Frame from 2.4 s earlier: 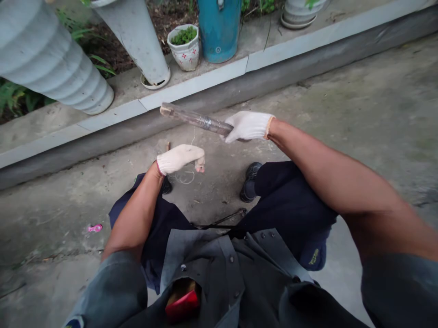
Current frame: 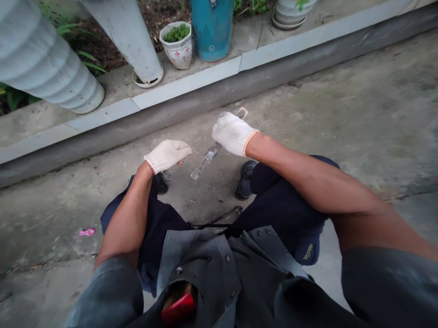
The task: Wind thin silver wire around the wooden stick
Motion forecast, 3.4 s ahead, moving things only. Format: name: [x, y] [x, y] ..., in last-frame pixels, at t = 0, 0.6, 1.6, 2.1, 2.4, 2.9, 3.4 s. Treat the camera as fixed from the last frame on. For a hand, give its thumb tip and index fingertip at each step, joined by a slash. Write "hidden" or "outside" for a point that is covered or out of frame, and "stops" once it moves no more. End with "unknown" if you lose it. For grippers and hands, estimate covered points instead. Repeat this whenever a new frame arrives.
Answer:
wooden stick: [212, 153] [199, 117] [199, 134] [210, 122] [214, 145] [196, 126] [215, 134]
thin silver wire: [198, 153] [196, 133] [202, 136] [203, 128] [201, 128] [199, 129] [209, 137]
left hand: [191, 151]/[184, 161] [198, 146]/[197, 156] [194, 142]/[192, 152] [199, 151]/[192, 162] unknown
right hand: [223, 140]/[222, 140] [222, 128]/[223, 125] [221, 144]/[222, 141] [230, 123]/[227, 124] [223, 135]/[224, 136] [219, 139]/[221, 135] [229, 129]/[229, 130]

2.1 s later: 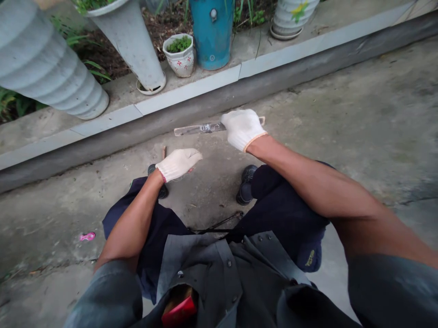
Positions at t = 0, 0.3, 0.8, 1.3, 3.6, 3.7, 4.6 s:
wooden stick: [211, 128] [215, 150] [197, 132] [216, 138] [216, 139] [220, 145] [207, 116]
thin silver wire: [204, 133] [203, 134] [201, 134] [210, 142] hidden [212, 147] [200, 133]
right hand: [231, 129]/[228, 129] [224, 140]/[225, 141] [220, 144]/[222, 140] [230, 134]/[230, 135] [234, 141]/[231, 142] [233, 144]/[232, 146] [230, 129]/[231, 127]

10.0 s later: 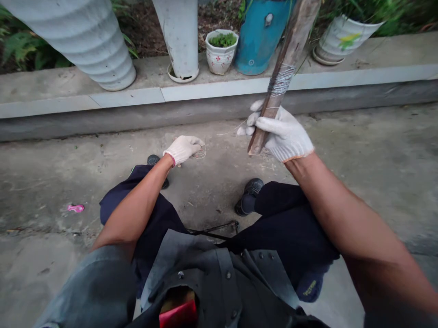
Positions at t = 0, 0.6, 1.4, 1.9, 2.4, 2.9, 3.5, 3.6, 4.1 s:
wooden stick: [283, 73] [281, 84] [293, 82] [313, 76] [322, 68] [326, 71] [344, 58] [332, 57] [247, 112]
thin silver wire: [214, 146] [206, 141] [204, 126] [209, 128] [207, 115] [200, 113] [211, 125] [331, 75] [243, 115]
left hand: [201, 151]/[204, 149] [186, 143]/[190, 142] [173, 129]/[174, 130] [181, 131]/[181, 136] [175, 119]/[178, 121] [170, 115]/[164, 106] [183, 132]/[180, 127] [186, 130]/[182, 122] [245, 151]/[238, 151]
right hand: [254, 122]/[254, 108] [257, 136]/[254, 122] [265, 122]/[271, 115] [277, 120]/[288, 103] [283, 121]/[286, 107] [282, 128]/[282, 116] [295, 113]/[300, 96] [283, 118]/[288, 106] [246, 148]/[245, 139]

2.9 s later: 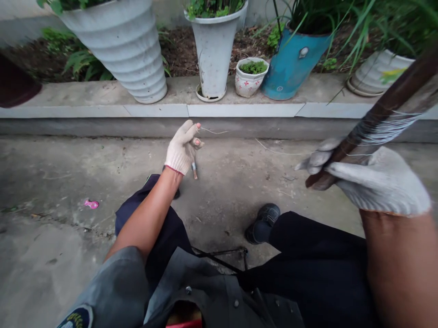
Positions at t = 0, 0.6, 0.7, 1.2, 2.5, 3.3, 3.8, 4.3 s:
wooden stick: [383, 114] [409, 102] [391, 98] [280, 141] [248, 153] [245, 181] [248, 141] [265, 188]
thin silver wire: [226, 132] [234, 143] [381, 111] [272, 142] hidden [244, 180] [249, 184] [254, 189]
left hand: [196, 132]/[192, 122] [205, 147]/[202, 142] [208, 146]/[205, 138] [270, 179]/[263, 177] unknown
right hand: [320, 165]/[320, 151] [338, 152]/[345, 133] [321, 154]/[326, 139] [275, 179]/[273, 167] [268, 178]/[269, 171] [257, 183]/[259, 174] [266, 162]/[266, 157] [264, 197]/[266, 189]

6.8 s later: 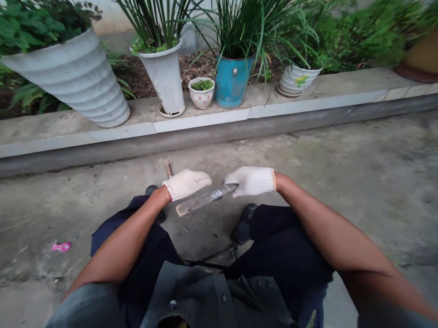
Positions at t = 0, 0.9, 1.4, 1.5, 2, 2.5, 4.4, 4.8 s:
wooden stick: [212, 197] [228, 181] [206, 144] [206, 135] [214, 143] [213, 192] [207, 164] [214, 151]
thin silver wire: [216, 194] [222, 183] [217, 152] [215, 144] [214, 146] [211, 182] [215, 165] [212, 156]
right hand: [234, 194]/[232, 192] [240, 175]/[239, 178] [225, 173]/[230, 169] [222, 168]/[227, 164] [234, 155]/[231, 152] [237, 184]/[234, 187] [225, 180]/[229, 174] [235, 158]/[229, 156]

